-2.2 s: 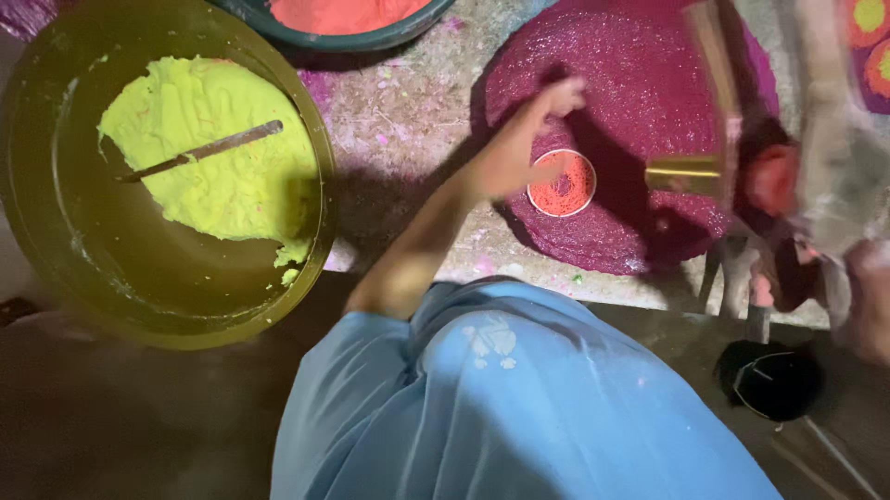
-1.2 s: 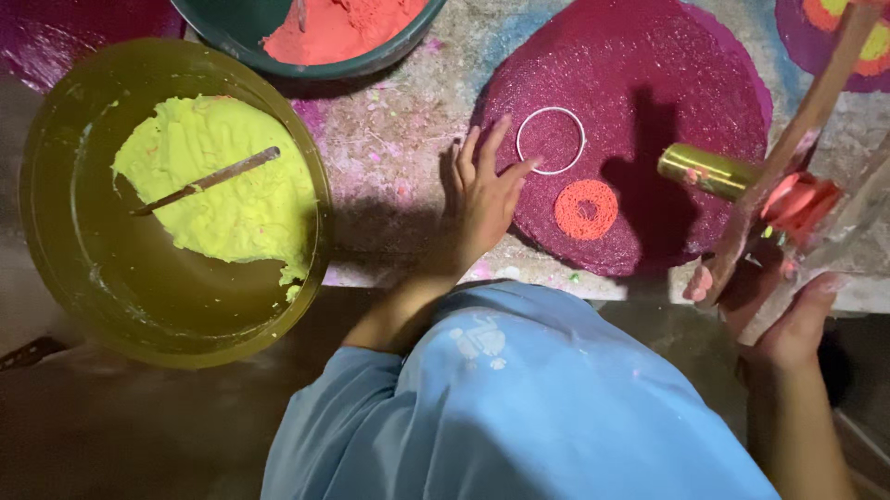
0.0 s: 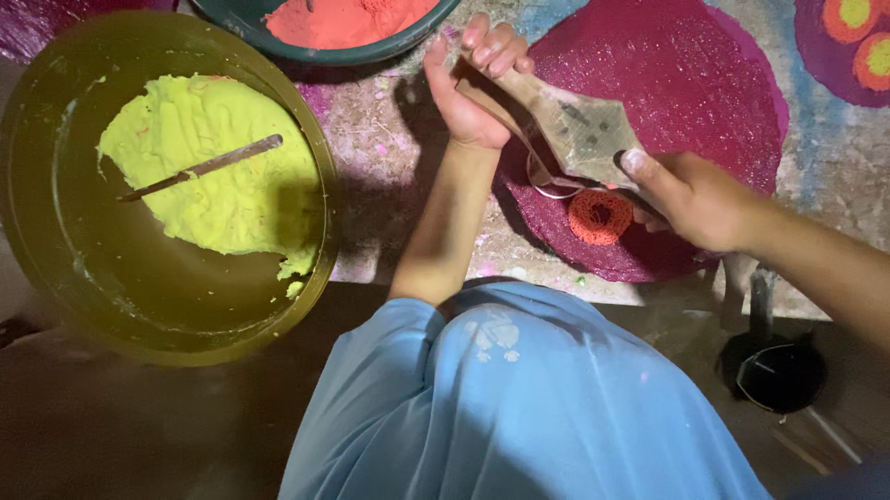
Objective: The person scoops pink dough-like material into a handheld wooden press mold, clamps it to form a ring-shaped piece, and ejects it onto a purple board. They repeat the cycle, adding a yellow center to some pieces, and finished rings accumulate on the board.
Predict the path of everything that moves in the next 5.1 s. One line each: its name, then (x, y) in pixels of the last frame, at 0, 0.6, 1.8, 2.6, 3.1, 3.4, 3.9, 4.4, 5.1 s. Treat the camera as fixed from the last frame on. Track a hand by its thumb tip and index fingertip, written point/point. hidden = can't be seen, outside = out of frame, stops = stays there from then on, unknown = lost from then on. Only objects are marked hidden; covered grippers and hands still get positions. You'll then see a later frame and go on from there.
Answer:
wooden dough press with brass nozzle: (573, 132) (586, 115) (768, 181) (795, 197) (832, 185) (831, 166) (638, 50) (597, 60) (615, 25)
white plastic guide ring: (556, 172) (556, 172) (560, 162) (559, 162) (567, 124) (574, 85) stops
left hand: (438, 43)/(466, 54) (468, 17)/(486, 34) (535, 192)/(529, 186) (520, 199)/(547, 174) (558, 168)/(559, 64) (565, 109)/(576, 22) outside outside/(507, 1) outside
right hand: (632, 155)/(644, 210) (637, 145)/(643, 163) (817, 247)/(730, 240) (828, 266)/(737, 246) (850, 259)/(726, 247) (847, 237)/(731, 229) (702, 67)/(679, 136) (655, 76)/(661, 119) (685, 46)/(683, 84)

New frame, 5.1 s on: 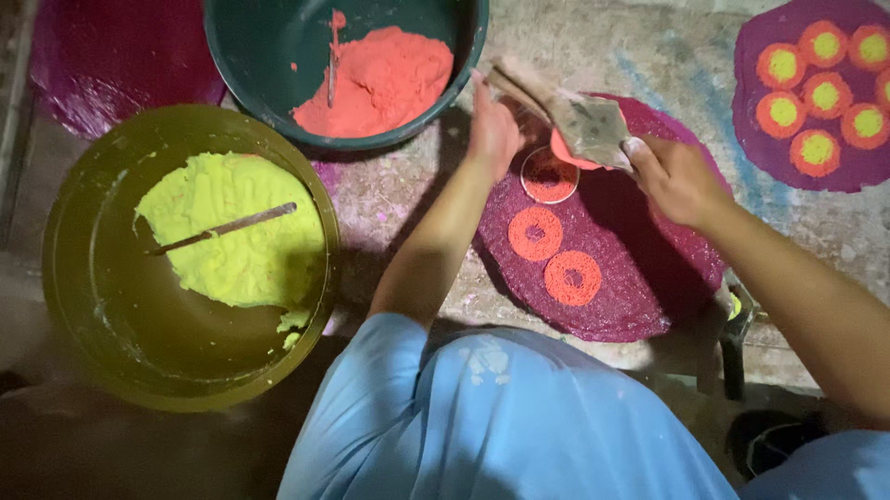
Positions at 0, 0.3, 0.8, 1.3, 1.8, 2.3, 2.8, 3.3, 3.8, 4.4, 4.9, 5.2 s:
wooden dough press with brass nozzle: (577, 128) (619, 99) (577, 258) (426, 425) (334, 133) (244, 19) (270, 43) (272, 44) (269, 27) (308, 56) outside outside
flat wooden spatula: (332, 64) (332, 64) (332, 64) (332, 64) (328, 35) (325, 10) (362, 25) (378, 37) (400, 54) (354, 75) (380, 63) (361, 33)
left hand: (476, 77)/(533, 80) (568, 140)/(557, 100) (591, 305)/(639, 237) (413, 414)/(404, 422) (315, 212)/(350, 200) (277, 51)/(256, 34) (305, 73)/(279, 49) (305, 70)/(282, 44) (289, 64)/(248, 15) (324, 102)/(333, 88) (323, 37)/outside (332, 25)/outside
right hand: (634, 145)/(639, 174) (666, 140)/(656, 171) (654, 330)/(728, 273) (524, 425)/(537, 387) outside (325, 44)/(332, 43) (364, 34)/(374, 22) (368, 75)/(369, 79) (431, 51)/(410, 59) (403, 82)/(393, 68) (399, 65)/(388, 50) (374, 47)/(361, 33)

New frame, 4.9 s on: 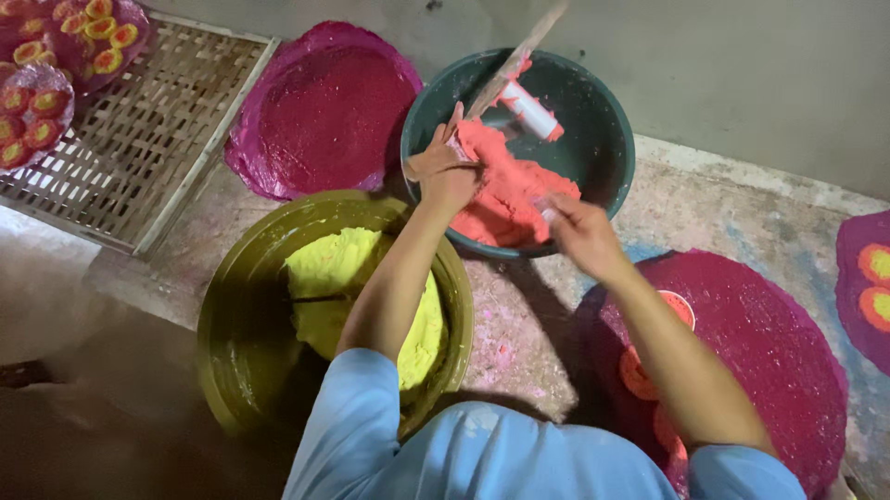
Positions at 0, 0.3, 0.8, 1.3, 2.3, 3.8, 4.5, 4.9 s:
wooden dough press with brass nozzle: (477, 125) (482, 108) (507, 143) (493, 152) (487, 136) (559, 269) (655, 483) (760, 411)
flat wooden spatula: (535, 204) (523, 178) (526, 168) (530, 157) (535, 197) (500, 205) stops
left hand: (486, 172)/(460, 111) (491, 162)/(464, 100) (498, 164)/(495, 117) (499, 173)/(495, 143) (493, 166)/(483, 122) (516, 337)/(533, 323) outside/(659, 471) (670, 358)/(758, 287)
right hand: (552, 210)/(542, 194) (530, 190)/(521, 176) (544, 175)/(545, 170) (572, 165)/(566, 159) (546, 217)/(532, 195) (629, 220)/(558, 176) outside/(738, 485) (872, 492)/(749, 466)

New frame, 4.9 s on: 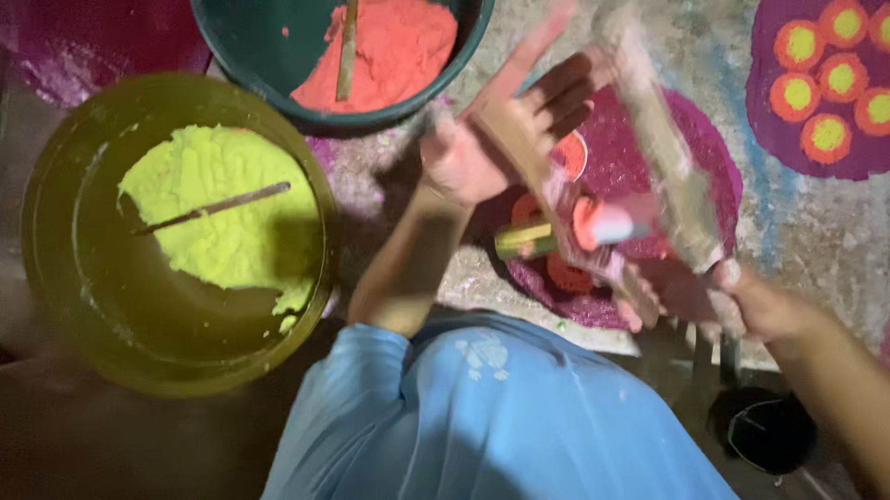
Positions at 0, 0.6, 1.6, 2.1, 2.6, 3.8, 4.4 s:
wooden dough press with brass nozzle: (612, 215) (622, 131) (701, 145) (742, 186) (810, 235) (744, 270) (592, 212)
white plastic guide ring: (567, 156) (567, 156) (567, 156) (558, 156) (616, 115) (528, 193) (523, 201)
left hand: (473, 173)/(576, 63) (528, 15)/outside (590, 45)/(625, 35) (561, 194)/(549, 115) (614, 126)/(597, 48) (517, 227)/(522, 217) (486, 101)/(545, 64)
right hand: (722, 267)/(630, 272) (718, 183)/(682, 209) (770, 193)/(709, 213) (794, 272)/(679, 232) (831, 339)/(723, 265) (763, 366)/(679, 294) (673, 237)/(629, 264)

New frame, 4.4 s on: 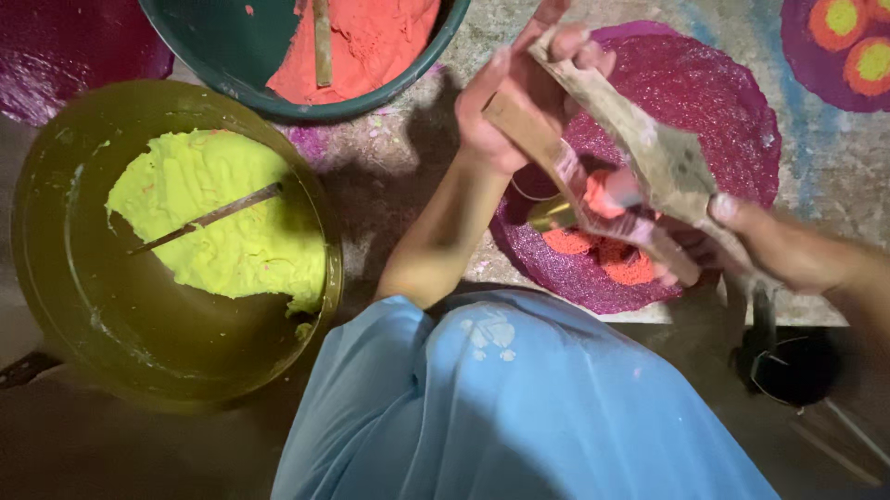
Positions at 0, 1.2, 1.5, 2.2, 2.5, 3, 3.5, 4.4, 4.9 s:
wooden dough press with brass nozzle: (619, 181) (565, 142) (670, 128) (819, 153) (748, 129) (619, 81) (633, 70) (862, 109) (868, 254)
white plastic guide ring: (537, 172) (537, 172) (537, 172) (588, 114) (589, 119) (589, 119) (589, 119) (588, 116) (632, 175)
left hand: (490, 67)/(559, 12) (444, 46)/(467, 47) (534, 67)/(562, 59) (576, 160)/(600, 55) (621, 106)/(631, 34) outside outside (591, 159)/(587, 62) (637, 225)/(680, 123)
right hand: (711, 198)/(658, 228) (627, 176)/(631, 223) (745, 163)/(721, 184) outside/(769, 196) (820, 185)/(713, 170) (668, 101)/(680, 161) (680, 100)/(694, 102) outside/(812, 201) (868, 317)/(788, 305)

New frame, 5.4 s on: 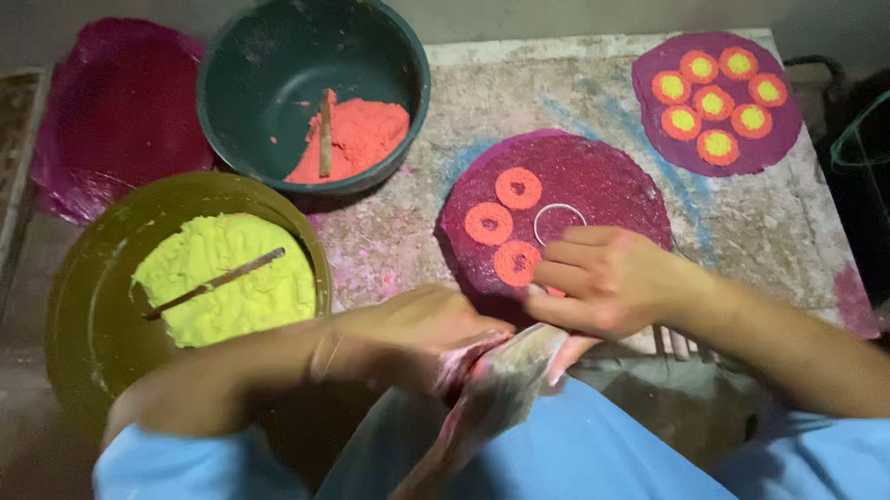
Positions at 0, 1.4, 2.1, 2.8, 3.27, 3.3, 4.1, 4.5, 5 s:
wooden dough press with brass nozzle: (480, 382) (237, 145) (248, 149) (256, 153) (261, 116) (261, 117) (249, 105) (298, 143) (243, 93)
flat wooden spatula: (325, 135) (372, 98) (385, 103) (301, 59) (328, 118) (345, 123) (320, 70) (284, 158) (277, 118)
left hand: (481, 384)/(483, 355) (257, 177)/(272, 189) (260, 187)/(269, 186) (266, 192)/(271, 194) (281, 150)/(288, 151) (280, 150)/(287, 149) (295, 131)/(228, 82) (307, 158)/(305, 124) (271, 115)/(239, 86)
right hand: (556, 375)/(560, 302) (379, 94)/(384, 83) (394, 111)/(402, 105) (343, 79)/(311, 55) (367, 129)/(349, 109) (367, 127)/(351, 108) (349, 79)/(339, 68) (323, 160)/(309, 149) (332, 137)/(321, 120)

